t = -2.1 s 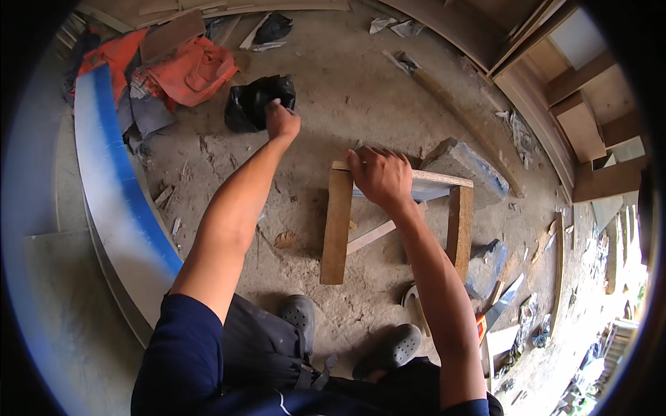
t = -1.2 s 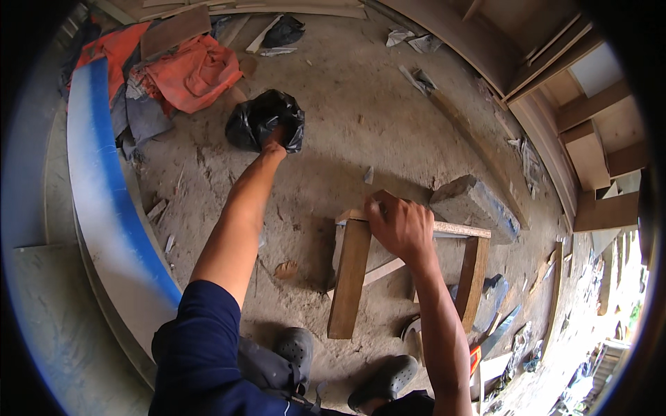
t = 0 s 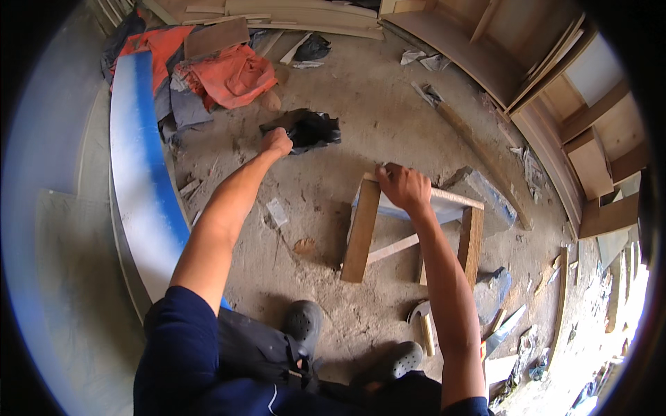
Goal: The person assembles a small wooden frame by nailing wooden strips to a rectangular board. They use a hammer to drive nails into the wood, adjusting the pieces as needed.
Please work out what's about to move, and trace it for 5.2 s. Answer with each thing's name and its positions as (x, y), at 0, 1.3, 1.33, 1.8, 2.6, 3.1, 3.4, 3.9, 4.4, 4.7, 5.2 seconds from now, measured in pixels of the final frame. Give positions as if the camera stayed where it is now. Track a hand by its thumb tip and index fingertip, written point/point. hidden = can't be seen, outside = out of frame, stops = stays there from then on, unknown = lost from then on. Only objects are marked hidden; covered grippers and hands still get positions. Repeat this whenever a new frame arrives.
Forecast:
black plastic bag: (306, 131) (378, 343) (379, 342) (375, 332) (362, 320) (356, 322) (358, 328) (362, 330) (361, 325) (361, 323) (412, 341)
left hand: (283, 141)/(280, 137) (302, 297)/(309, 285) (302, 296)/(307, 281) (296, 320)/(303, 273) (300, 302)/(303, 281) (296, 294)/(301, 277) (290, 290)/(296, 274) (288, 286)/(293, 273) (287, 284)/(295, 272) (288, 288)/(297, 275) (318, 295)/(317, 283)
right hand: (381, 170)/(388, 173) (343, 290)/(341, 286) (341, 290)/(339, 287) (331, 296)/(330, 296) (315, 291)/(314, 291) (320, 289)/(319, 289) (323, 286)/(319, 283) (323, 287)/(319, 281) (326, 287)/(321, 281) (331, 283)/(326, 278) (344, 279)/(337, 272)

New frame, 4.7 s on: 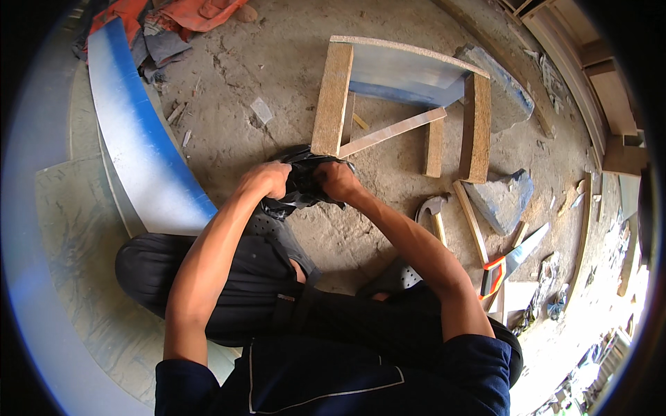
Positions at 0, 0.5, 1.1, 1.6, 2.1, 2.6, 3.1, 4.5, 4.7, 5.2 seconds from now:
black plastic bag: (301, 181) (320, 184) (343, 197) stops
thin wooden strip: (392, 131) (392, 131) (392, 131) (392, 131) (392, 131) (392, 131) (392, 131) (424, 118) (441, 118) (449, 119)
small metal nail: hidden hidden (486, 242) (493, 267) (492, 247) (492, 231) (508, 213) (436, 110) (436, 109) (442, 111)
left hand: (273, 187)/(284, 173) (302, 188)/(302, 176) (481, 241)/(480, 233) (492, 262)/(489, 265) (491, 243)/(488, 247) (487, 226)/(483, 230) (458, 173)/(461, 165) (423, 123)/(428, 119) (426, 124)/(434, 121) (427, 123)/(436, 120)
right hand: (322, 177)/(316, 173) (334, 169)/(325, 163) (489, 246)/(484, 244) (497, 276)/(494, 271) (499, 251)/(500, 249) (497, 234)/(500, 231) (508, 217)/(511, 212) (438, 124)/(437, 115) stops

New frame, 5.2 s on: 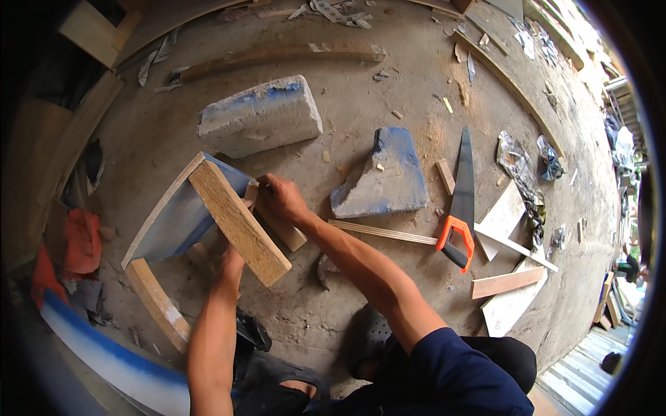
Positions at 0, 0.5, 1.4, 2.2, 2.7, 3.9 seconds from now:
claw hammer with wooden handle: (331, 270) (331, 270) (331, 270) (345, 269) (336, 216) (317, 177)
thin wooden strip: (247, 204) (253, 201) (235, 256) (231, 259) (231, 245) (233, 265)
small metal nail: (257, 180) (267, 186) (343, 243) (255, 203) (246, 189) (247, 193)
left hand: (252, 209)/(253, 203) (265, 221)/(259, 208) (347, 247)/(349, 238) (253, 203)/(252, 203) (243, 191)/(242, 193) (244, 196)/(243, 195)
right hand: (263, 190)/(261, 183) (273, 194)/(272, 188) (352, 248)/(354, 242) (352, 274)/(358, 266) (337, 229)/(354, 220) (312, 188)/(324, 189)

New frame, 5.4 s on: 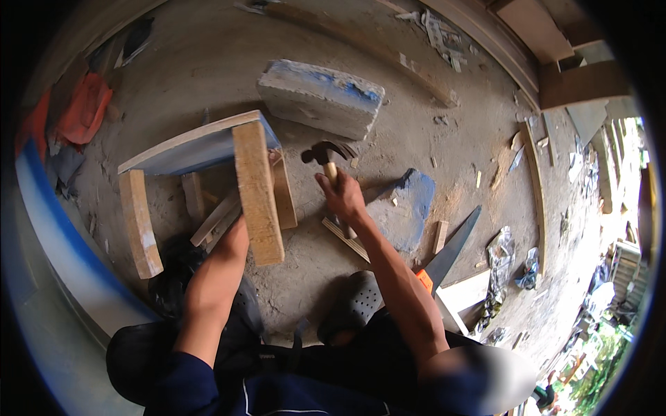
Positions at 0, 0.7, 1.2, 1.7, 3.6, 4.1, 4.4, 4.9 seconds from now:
claw hammer with wooden handle: (331, 171) (323, 170) (331, 171) (328, 171) (312, 167) (309, 156) (314, 159) (313, 153)
right hand: (318, 176)/(331, 182) (311, 177)/(321, 182) (318, 174)/(324, 186) (316, 175)/(323, 187) (302, 172)/(306, 165) (336, 166)/(325, 177) (340, 170)/(328, 180) (339, 173)/(327, 182)

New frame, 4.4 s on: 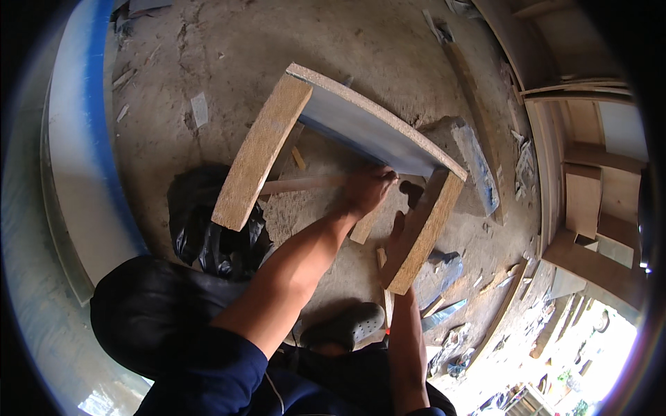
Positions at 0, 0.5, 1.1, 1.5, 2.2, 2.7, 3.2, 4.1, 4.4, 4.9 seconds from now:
claw hammer with wooden handle: (411, 202) (412, 196) (404, 206) (408, 202) (405, 194) (409, 201) (449, 262) (438, 297) (432, 300) (427, 295)
thin wooden strip: (323, 181) (322, 182) (319, 183) (319, 181) (316, 179) (320, 189) (357, 237) (373, 254) stops
small metal nail: (396, 179) (397, 177) (392, 178) (396, 177) (391, 177) (393, 182) (430, 248) hidden hidden hidden
left hand: (395, 182)/(394, 179) (394, 183)/(394, 177) (391, 181)/(393, 176) (393, 181)/(393, 177) (363, 187)/(356, 169) (363, 192)/(354, 178) (393, 250)/(398, 228) (389, 268)/(402, 246) stops
right hand: (417, 221)/(400, 220) (413, 222)/(396, 221) (414, 224)/(397, 222) (416, 224)/(398, 222) (410, 228)/(394, 226) (415, 223)/(402, 222) (438, 257)/(438, 264) (427, 294)/(431, 295) (422, 296)/(427, 298) (416, 296)/(422, 297)

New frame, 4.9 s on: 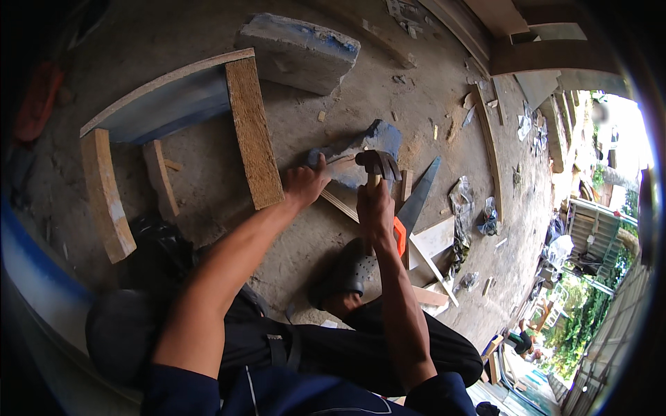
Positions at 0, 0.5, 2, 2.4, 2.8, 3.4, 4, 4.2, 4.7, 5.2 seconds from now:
claw hammer with wooden handle: (375, 179) (380, 175) (385, 158) (384, 170) (375, 170) (374, 164) (380, 164) (383, 165) (370, 177) (372, 169)
left hand: (327, 181)/(321, 152) (323, 153)/(320, 176) (327, 172)/(316, 160) (328, 172)/(322, 156) (326, 174)/(324, 162) (327, 173)/(324, 168) (325, 176)/(314, 157) (318, 178)/(310, 154) stops
right hand: (364, 188)/(373, 185) (365, 180)/(370, 185) (371, 166)/(383, 146) (373, 182)/(380, 164) (372, 182)/(376, 167) (368, 179)/(375, 171) (366, 172)/(373, 174) (368, 172)/(375, 175) (359, 187)/(366, 182) (366, 182)/(370, 178)

